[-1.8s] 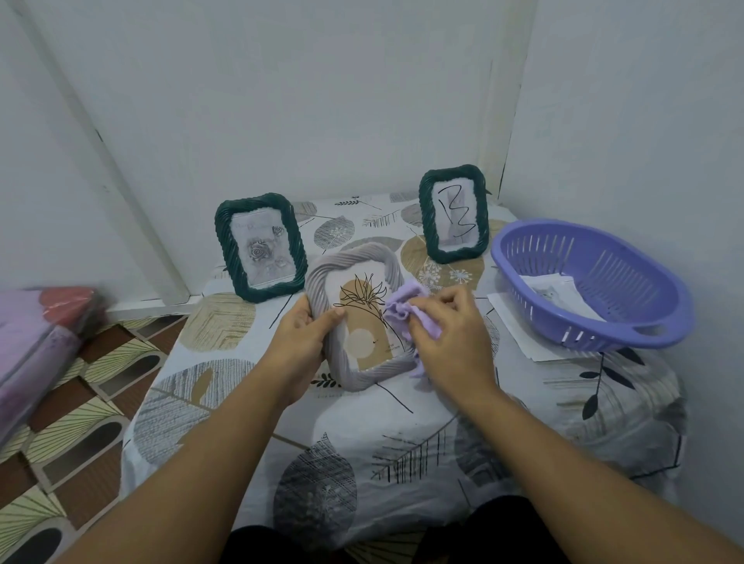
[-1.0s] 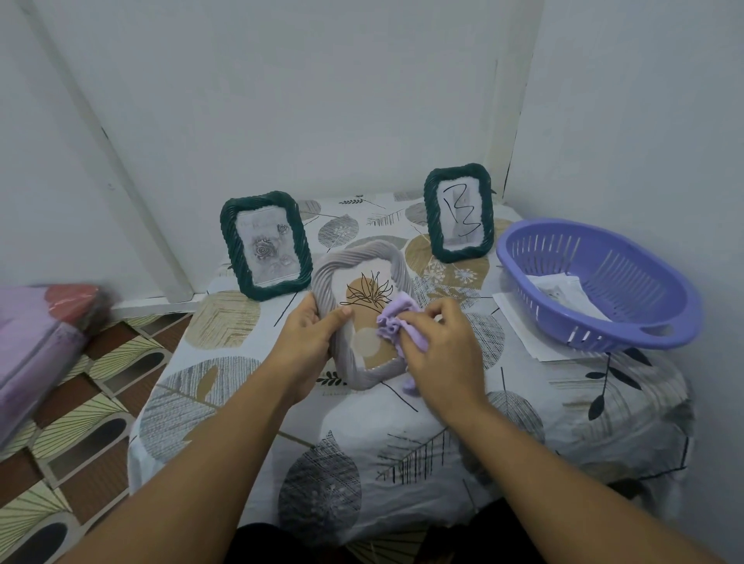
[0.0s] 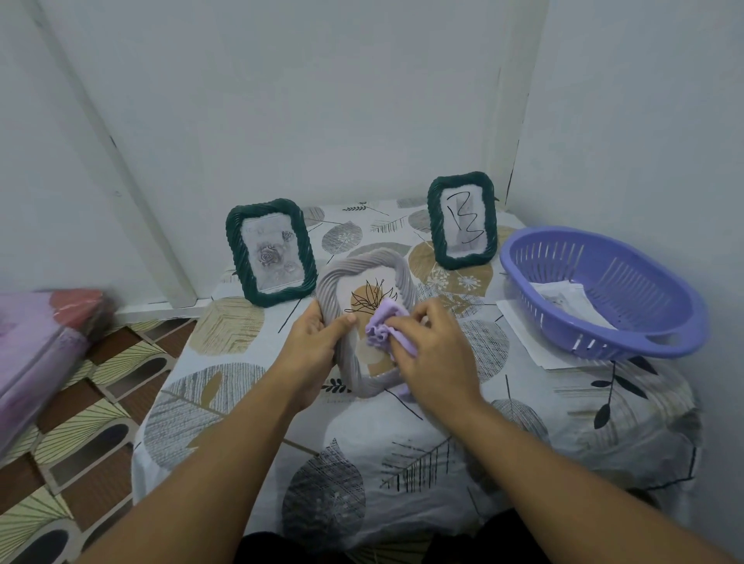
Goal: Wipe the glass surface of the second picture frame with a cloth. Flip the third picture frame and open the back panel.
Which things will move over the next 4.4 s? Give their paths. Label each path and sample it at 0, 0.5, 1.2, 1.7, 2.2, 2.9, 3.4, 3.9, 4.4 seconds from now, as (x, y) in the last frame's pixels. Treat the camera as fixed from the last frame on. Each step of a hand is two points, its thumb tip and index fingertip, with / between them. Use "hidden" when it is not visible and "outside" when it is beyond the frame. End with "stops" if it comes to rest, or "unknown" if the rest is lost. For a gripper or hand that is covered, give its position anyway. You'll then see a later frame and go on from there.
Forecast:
gray rope-pattern picture frame: (369, 321) (369, 321) (374, 324) (373, 324) (374, 323) (374, 290) (377, 245) (372, 245) (386, 236)
lilac cloth: (387, 327) (392, 285) (443, 310) (463, 324) (485, 339) stops
left hand: (352, 317)/(355, 302) (354, 318)/(354, 302) (354, 317)/(356, 302) (355, 317)/(357, 300) (350, 305)/(357, 294) (353, 277)/(360, 272) (355, 244)/(356, 239) (357, 246)/(354, 240) (373, 202)/(369, 194)
right hand: (389, 338)/(391, 324) (396, 295)/(395, 282) (446, 313)/(444, 300) (452, 313)/(455, 303) (424, 263)/(394, 300) (424, 240)/(396, 265) (420, 205)/(388, 228) (404, 203)/(390, 228) (437, 226)/(434, 216)

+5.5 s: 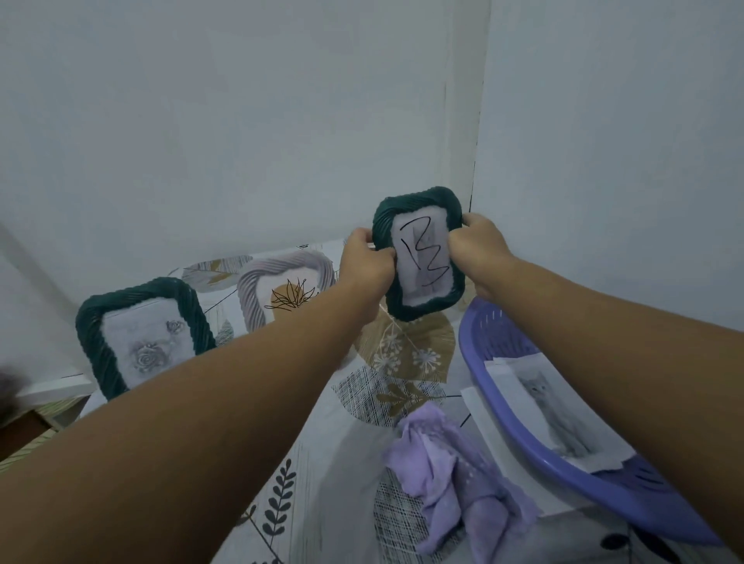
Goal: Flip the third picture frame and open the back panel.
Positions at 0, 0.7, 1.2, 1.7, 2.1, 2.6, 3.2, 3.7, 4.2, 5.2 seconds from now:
green picture frame with scribbled glass: (420, 254) (328, 348) (276, 456) (268, 477) (282, 461) (223, 460) (261, 478) (289, 509) (295, 506) (297, 505)
left hand: (387, 252)/(385, 239) (248, 331)/(264, 305) (176, 459)/(192, 416) (169, 479)/(185, 442) (185, 473)/(170, 427) (252, 511)/(220, 467) (191, 537)/(195, 503) (235, 543)/(205, 539) (221, 460)/(222, 458) (230, 460)/(227, 471)
right hand: (459, 244)/(443, 233) (369, 323)/(353, 328) (350, 394)/(278, 420) (326, 407)/(273, 428) (315, 416)/(293, 438) (226, 438)/(191, 452) (303, 481)/(312, 434) (319, 506)/(344, 467) (327, 440)/(332, 421) (317, 428)/(325, 435)

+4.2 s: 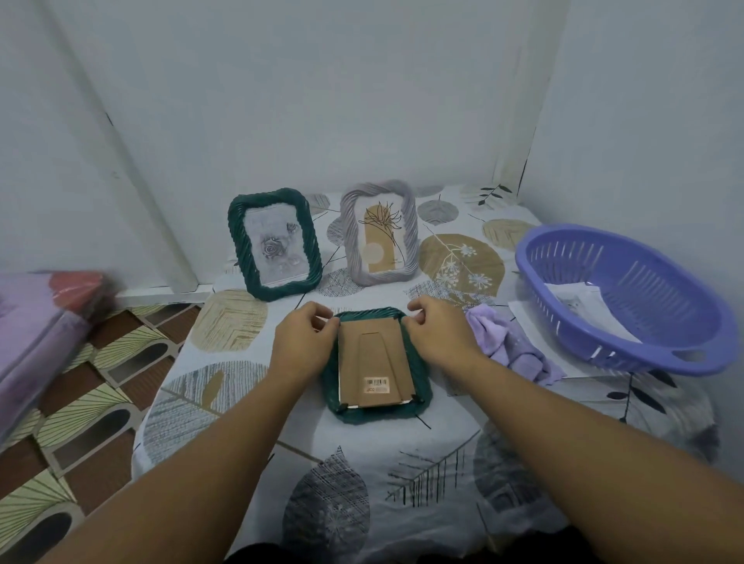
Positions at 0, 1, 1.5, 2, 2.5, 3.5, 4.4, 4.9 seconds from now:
left hand: (333, 317)/(333, 317) (337, 320)/(335, 328) (324, 319)/(329, 322) (325, 319)/(329, 322) (327, 319)/(331, 322) (328, 360)/(327, 353) (340, 396)/(342, 385) (339, 393)/(350, 389)
right hand: (407, 317)/(409, 308) (397, 312)/(402, 318) (398, 312)/(403, 318) (410, 314)/(404, 320) (408, 311)/(402, 315) (413, 341)/(410, 335) (412, 386)/(408, 382) (413, 387)/(408, 384)

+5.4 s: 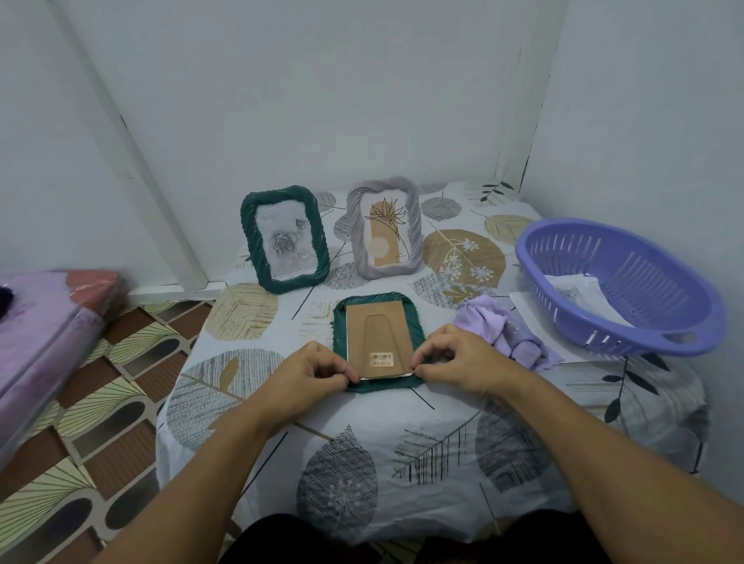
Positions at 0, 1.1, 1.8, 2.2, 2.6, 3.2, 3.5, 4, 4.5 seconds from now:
left hand: (348, 380)/(360, 380) (347, 358)/(352, 353) (357, 341)/(352, 339) (358, 344)/(352, 343) (358, 346)/(351, 344) (363, 348)/(352, 343) (364, 349)/(351, 343) (362, 342)/(349, 342) (350, 342)/(348, 342)
right hand: (417, 372)/(412, 369) (418, 340)/(414, 338) (407, 336)/(404, 330) (409, 331)/(408, 335) (404, 327)/(406, 331) (410, 335)/(408, 334) (409, 338)/(407, 336) (388, 327)/(402, 327) (352, 341)/(396, 316)

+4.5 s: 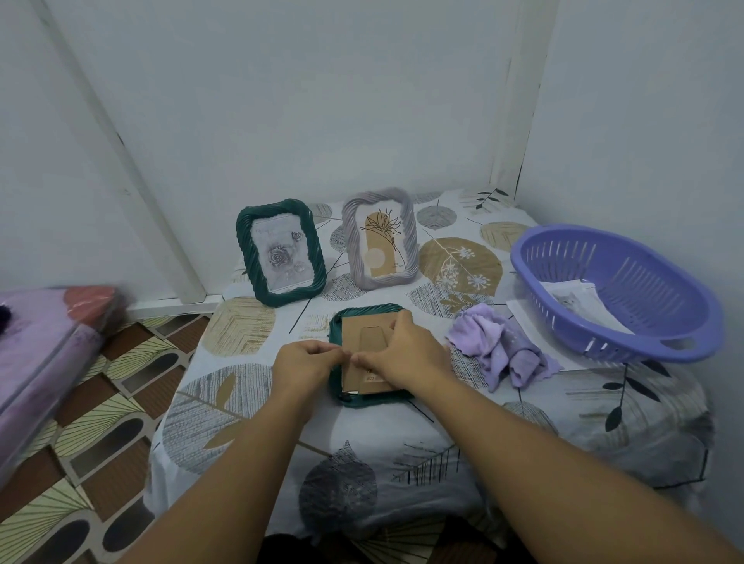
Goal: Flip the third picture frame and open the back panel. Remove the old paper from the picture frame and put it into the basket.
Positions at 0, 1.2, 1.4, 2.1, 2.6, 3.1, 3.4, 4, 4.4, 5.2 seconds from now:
brown cardboard back panel: (370, 349) (369, 343) (367, 343) (379, 325) (441, 329) (441, 338) (438, 344) (445, 342) stops
left hand: (347, 355)/(346, 354) (348, 339)/(347, 350) (349, 345)/(345, 350) (348, 314)/(347, 323) (329, 343)/(320, 339) (320, 346)/(316, 353) (326, 341)/(316, 352) (328, 337)/(317, 345) (359, 359)/(328, 354) (346, 355)/(336, 355)
right hand: (349, 354)/(393, 327) (348, 338)/(387, 319) (350, 339)/(384, 320) (406, 321)/(399, 322) (472, 321)/(465, 333) (466, 327)/(464, 338) (450, 327)/(452, 321) (425, 340)/(430, 332) (370, 350)/(387, 345) (371, 360)/(387, 343)

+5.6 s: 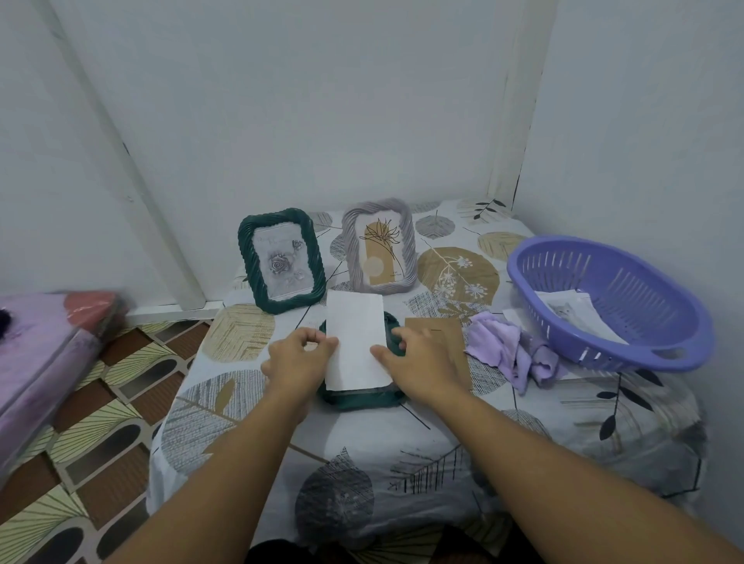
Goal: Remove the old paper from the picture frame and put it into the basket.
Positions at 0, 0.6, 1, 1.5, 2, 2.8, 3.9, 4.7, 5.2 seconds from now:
old white paper insert: (357, 340) (385, 312) (466, 302) (502, 308) (546, 306) (567, 341) (576, 366) stops
purple plastic basket: (609, 303) (609, 303) (609, 303) (625, 294) (640, 294) (635, 291) (608, 298) stops
left hand: (335, 332)/(331, 341) (367, 300)/(369, 302) (436, 297)/(439, 301) (470, 300)/(466, 301) (521, 299)/(518, 303) (541, 323)/(523, 322) (525, 272)/(510, 286) (542, 287)/(532, 295) (541, 288)/(531, 295)
right hand: (373, 345)/(387, 344) (408, 302)/(401, 319) (523, 292)/(532, 281) (587, 306)/(599, 319) (613, 291)/(613, 302) (598, 301)/(598, 310) (592, 288)/(588, 298) (599, 343)/(620, 299) (620, 324)/(625, 288)

